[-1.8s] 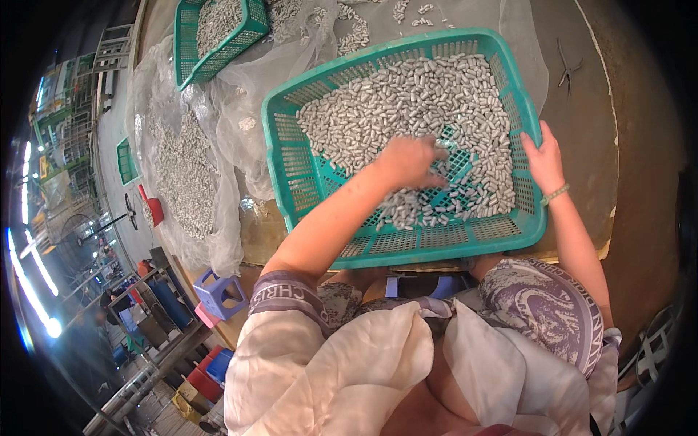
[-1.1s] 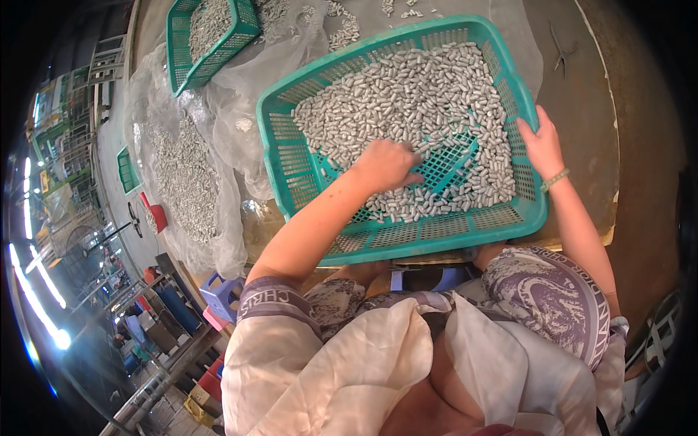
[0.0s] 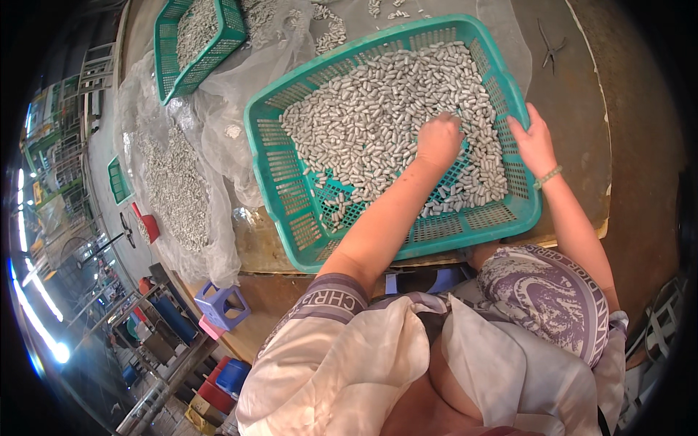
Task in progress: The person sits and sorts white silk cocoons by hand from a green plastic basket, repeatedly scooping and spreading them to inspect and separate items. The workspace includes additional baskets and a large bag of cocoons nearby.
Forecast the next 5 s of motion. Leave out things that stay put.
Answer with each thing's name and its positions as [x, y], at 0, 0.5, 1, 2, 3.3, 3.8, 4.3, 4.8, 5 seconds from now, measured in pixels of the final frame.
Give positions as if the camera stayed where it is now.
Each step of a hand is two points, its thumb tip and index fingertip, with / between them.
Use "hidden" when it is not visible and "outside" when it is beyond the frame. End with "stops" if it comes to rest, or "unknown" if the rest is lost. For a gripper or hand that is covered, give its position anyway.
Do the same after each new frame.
small handful of white cocoons: hidden [466, 140] [457, 137] [469, 126] [447, 183] [471, 176] [494, 169] [398, 57] [334, 19]
left hand: [461, 135]/[456, 130] [467, 147]/[466, 143] [462, 146]/[464, 141] [468, 130]/[470, 127] [444, 184]/[444, 179] [479, 186]/[482, 179] [487, 170]/[490, 165] [397, 64]/[397, 61] [338, 27]/[337, 13]

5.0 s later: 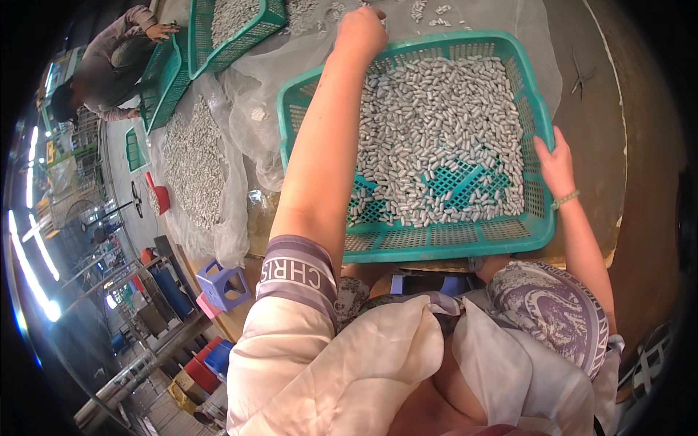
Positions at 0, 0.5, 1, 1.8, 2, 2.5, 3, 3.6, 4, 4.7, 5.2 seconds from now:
left hand: [383, 26]/[383, 13] [460, 133]/[447, 117] [415, 131]/[400, 113] [423, 140]/[419, 138] [423, 143]/[418, 139] [431, 149]/[427, 148] [406, 128]/[409, 130] [393, 119]/[388, 118] [403, 125]/[401, 123] [437, 126]/[437, 122] [436, 122]/[436, 119]

